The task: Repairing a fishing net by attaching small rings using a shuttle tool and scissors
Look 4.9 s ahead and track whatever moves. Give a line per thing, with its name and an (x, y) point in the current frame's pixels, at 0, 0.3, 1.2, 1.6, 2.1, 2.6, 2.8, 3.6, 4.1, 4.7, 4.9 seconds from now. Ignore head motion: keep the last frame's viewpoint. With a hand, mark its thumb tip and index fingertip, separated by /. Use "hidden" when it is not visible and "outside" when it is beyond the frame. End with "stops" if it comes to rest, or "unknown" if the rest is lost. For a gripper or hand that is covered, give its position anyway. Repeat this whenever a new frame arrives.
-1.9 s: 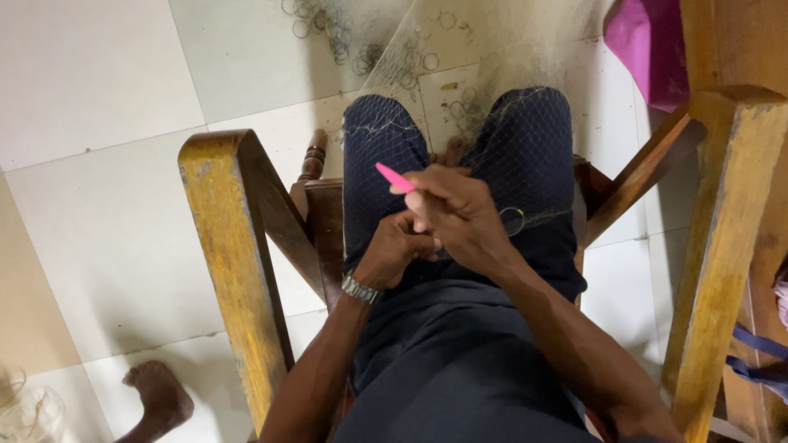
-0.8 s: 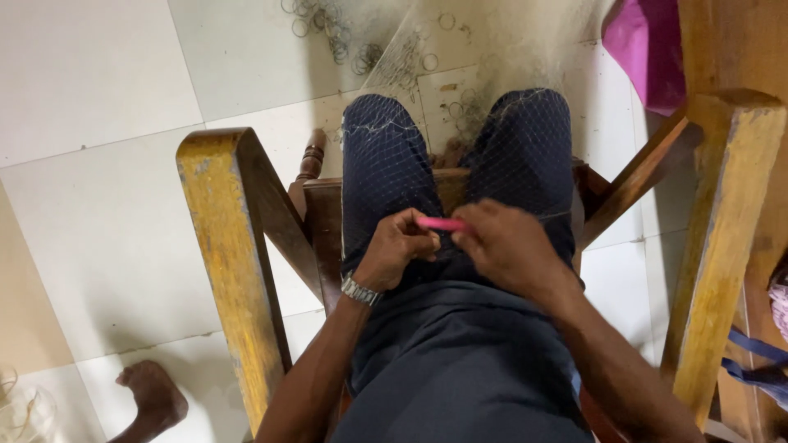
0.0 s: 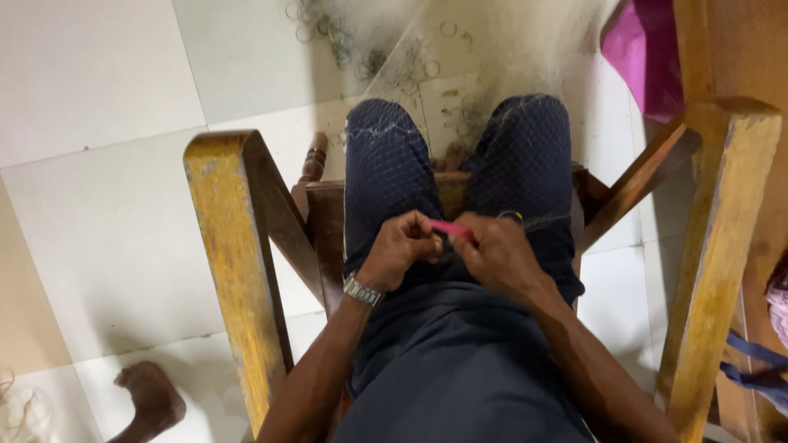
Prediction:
pink netting shuttle: (454, 230) (470, 222) (451, 212) (470, 231) (477, 244) (474, 254) (475, 252) (469, 261) (464, 270) (459, 282) (453, 288)
left hand: (442, 246)/(431, 231) (441, 247)/(429, 231) (435, 263)/(427, 249) (434, 255)/(425, 238) (427, 235)/(428, 228) (433, 233)/(437, 234) (432, 231)/(434, 232) (427, 231)/(430, 235) (425, 236)/(425, 242) (426, 247)/(427, 247) (428, 261)/(426, 242)
right hand: (457, 231)/(460, 229) (461, 240)/(463, 240) (434, 237)/(435, 240) (455, 255)/(454, 259) (462, 265)/(461, 269) (459, 274)/(457, 279) (461, 274)/(458, 277) (449, 275)/(443, 275) (449, 276)/(441, 271) (447, 289)/(438, 283) (445, 296)/(433, 285)

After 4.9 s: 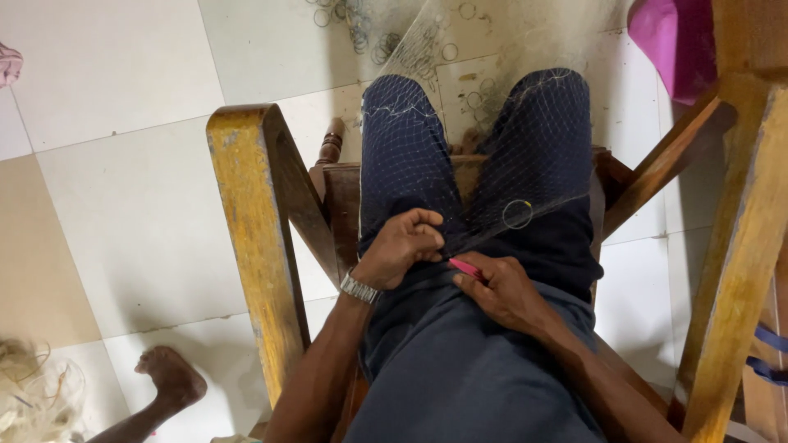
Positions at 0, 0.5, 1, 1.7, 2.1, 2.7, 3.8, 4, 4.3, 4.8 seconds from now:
pink netting shuttle: (467, 268) (467, 271) (443, 290) (430, 289) (434, 284) (408, 293) (351, 394) (452, 203) (478, 243) (408, 355)
left hand: (442, 241)/(441, 223) (438, 239)/(443, 232) (431, 246)/(433, 236) (443, 242)/(437, 232) (445, 235)/(438, 227) (442, 232)/(439, 227) (435, 240)/(433, 240) (436, 233)/(425, 241) (435, 239)/(437, 238) (445, 233)/(433, 230)
right hand: (459, 276)/(447, 265) (460, 279)/(447, 267) (445, 288)/(434, 264) (435, 290)/(428, 261) (434, 294)/(433, 258) (417, 296)/(409, 280) (349, 361)/(329, 366) (434, 253)/(408, 225) (499, 256)/(460, 231) (405, 359)/(388, 350)

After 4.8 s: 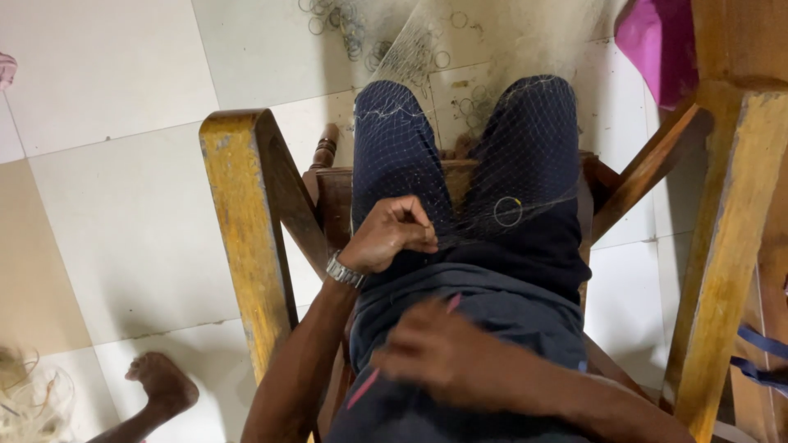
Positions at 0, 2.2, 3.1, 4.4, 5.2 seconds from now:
pink netting shuttle: (400, 353) (358, 242) (498, 175) (348, 170) (477, 204)
right hand: (397, 358)/(380, 349) (380, 224)/(376, 228) (492, 173)/(488, 171) (358, 190)/(348, 178) (462, 206)/(452, 210)

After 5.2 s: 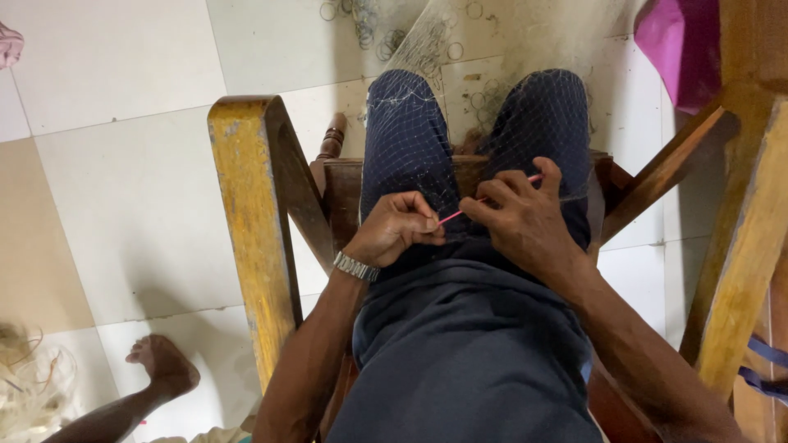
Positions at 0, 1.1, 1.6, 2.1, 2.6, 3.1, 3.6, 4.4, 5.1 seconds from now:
pink netting shuttle: (489, 199) (501, 218) (461, 223) (455, 226) (439, 207) (477, 206) (446, 188) (453, 218) (444, 255)
right hand: (474, 202)/(463, 205) (482, 216)/(468, 216) (474, 224)/(461, 219) (465, 230)/(456, 223) (439, 212)/(434, 208) (444, 214)/(428, 205) (438, 192)/(427, 181) (458, 228)/(461, 232) (454, 261)/(454, 260)

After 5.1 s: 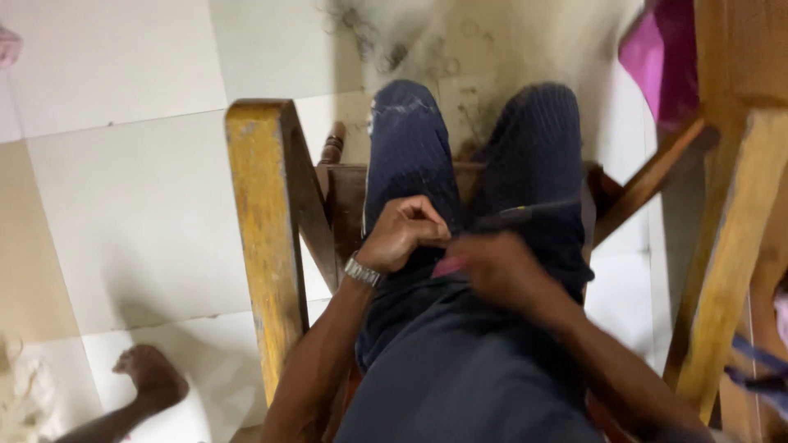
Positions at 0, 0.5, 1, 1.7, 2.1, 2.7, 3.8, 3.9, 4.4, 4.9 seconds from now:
pink netting shuttle: (449, 265) (479, 242) (444, 294) (419, 302) (409, 333) (440, 303) (445, 301) (446, 301) (455, 297) (450, 332)
translucent fishing net: (474, 130) (478, 143) (474, 145) (484, 142) (484, 139) (485, 140) (511, 138) (511, 137) (518, 134) (531, 131)
left hand: (447, 241)/(443, 233) (445, 241)/(440, 233) (443, 237)/(436, 229) (439, 234)/(443, 224) (450, 215)/(443, 238) (447, 206)/(448, 216) (463, 210)/(462, 216) (465, 212)/(464, 215) (451, 211)/(450, 218) (434, 197)/(438, 196)
right hand: (459, 271)/(459, 270) (469, 244)/(466, 242) (443, 282)/(438, 284) (413, 289)/(407, 277) (424, 318)/(395, 307) (451, 309)/(430, 284) (457, 303)/(443, 289) (459, 303)/(444, 290) (466, 307)/(456, 294) (465, 328)/(457, 320)

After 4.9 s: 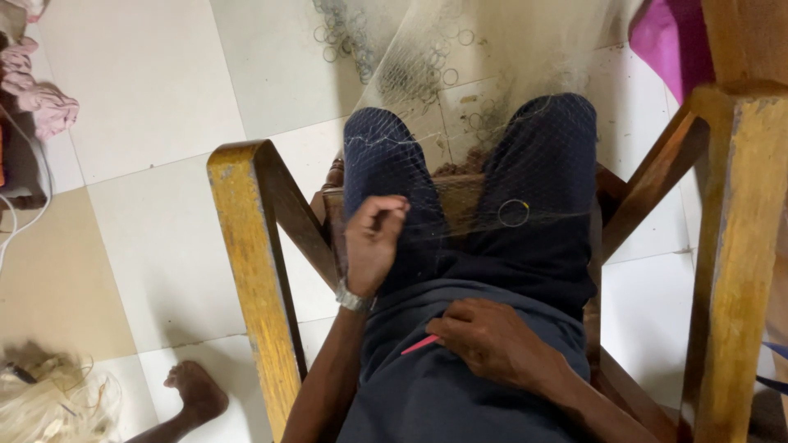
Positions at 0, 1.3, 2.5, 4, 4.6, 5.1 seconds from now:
pink netting shuttle: (424, 343) (472, 272) (358, 194) (362, 177) (392, 211) (424, 192)
black-handled scissors: hidden hidden hidden (509, 192) (491, 205) (500, 206)
left hand: (399, 210)/(403, 208) (421, 266)/(422, 236) (382, 196)/(384, 185) (390, 146)/(402, 163) (426, 210)/(414, 219) (443, 212)/(442, 212)
right hand: (439, 338)/(431, 330) (487, 286)/(467, 271) (582, 310)/(581, 296) (496, 237)/(497, 208) (481, 248)/(479, 221) (489, 249)/(487, 224)

